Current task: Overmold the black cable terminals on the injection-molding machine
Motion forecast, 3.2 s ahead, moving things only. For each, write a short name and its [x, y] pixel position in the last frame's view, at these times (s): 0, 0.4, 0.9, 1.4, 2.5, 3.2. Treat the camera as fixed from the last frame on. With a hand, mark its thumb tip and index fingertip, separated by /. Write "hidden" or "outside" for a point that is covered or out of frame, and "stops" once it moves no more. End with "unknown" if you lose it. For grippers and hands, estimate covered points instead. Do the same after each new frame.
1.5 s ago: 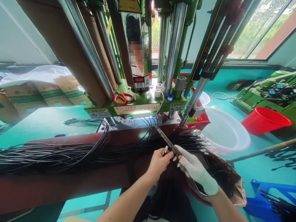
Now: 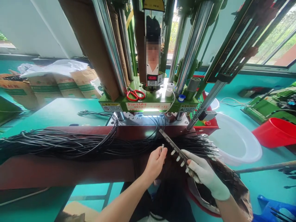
left hand: [168, 148]/[166, 158] [172, 150]/[165, 160] [170, 152]/[163, 160] [165, 164]/[163, 163] [165, 145]/[165, 151] [166, 143]/[165, 148]

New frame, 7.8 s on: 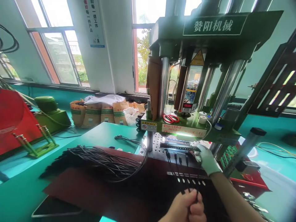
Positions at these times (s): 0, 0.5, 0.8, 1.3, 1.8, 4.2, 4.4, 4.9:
bunch of black cables with terminals: [191, 188] [191, 188] [191, 188] [190, 191] [198, 195] [182, 158] stops
bunch of black cables with molded ends: [186, 184] [105, 130] [116, 135] [129, 141] [129, 141] hidden hidden hidden
left hand: [197, 190]/[199, 198] [109, 123]/[111, 127] unknown

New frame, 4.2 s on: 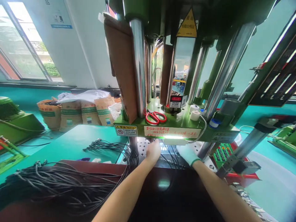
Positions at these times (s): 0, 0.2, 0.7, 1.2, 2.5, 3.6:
left hand: [157, 146]/[158, 142] [157, 144]/[158, 141] [163, 145]/[163, 143] [168, 144]/[169, 143] [167, 143]/[167, 140] [168, 160]/[167, 152]
right hand: [174, 147]/[176, 146] [178, 143]/[177, 144] [175, 144]/[175, 146] [170, 143]/[172, 144] [167, 144]/[168, 145] unknown

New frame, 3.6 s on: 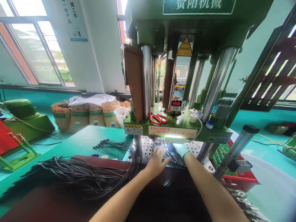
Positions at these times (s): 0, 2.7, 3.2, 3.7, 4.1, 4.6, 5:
bunch of black cables with terminals: [173, 158] [178, 171] stops

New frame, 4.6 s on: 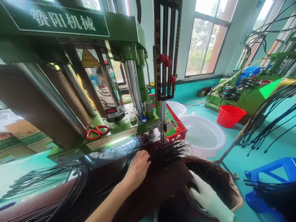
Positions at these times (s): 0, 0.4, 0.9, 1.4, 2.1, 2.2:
bunch of black cables with terminals: hidden [156, 157] [159, 152] [161, 157] [161, 167] [160, 165]
left hand: [148, 161]/[150, 160] [147, 170]/[145, 169] [146, 162]/[143, 166] [153, 167]/[151, 173] [164, 174]/[168, 178] [164, 171]/[167, 172]
right hand: [193, 186]/[186, 170] [181, 183]/[175, 172] [182, 145]/[184, 133] [171, 146]/[170, 135] [160, 168]/[152, 168] [163, 166]/[154, 164]

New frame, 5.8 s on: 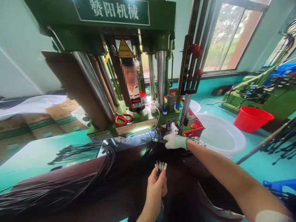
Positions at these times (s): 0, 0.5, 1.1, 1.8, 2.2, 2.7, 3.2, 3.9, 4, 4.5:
slotted metal fixture bar: hidden [177, 155] [177, 150] [173, 152] [174, 150] [172, 155] [174, 155] [171, 158] [173, 157] [170, 159]
bunch of black cables with terminals: [160, 171] [174, 171] [164, 163] [170, 166] [165, 163] [167, 167] [164, 169] [165, 171] stops
left hand: [165, 168]/[163, 174] [183, 168]/[178, 172] [171, 161]/[171, 167] [179, 164]/[174, 170] [171, 159]/[168, 166] [173, 161]/[169, 167] [159, 155]/[162, 161] [161, 156]/[164, 162] [152, 154]/[158, 157] [162, 157]/[161, 166]
right hand: [168, 147]/[167, 145] [185, 160]/[179, 161] [185, 160]/[179, 153] [184, 163]/[178, 155] [184, 161]/[179, 154] [182, 164]/[176, 156] [184, 162]/[177, 155] [181, 165]/[175, 158] [182, 163]/[177, 156] [181, 164]/[175, 159]

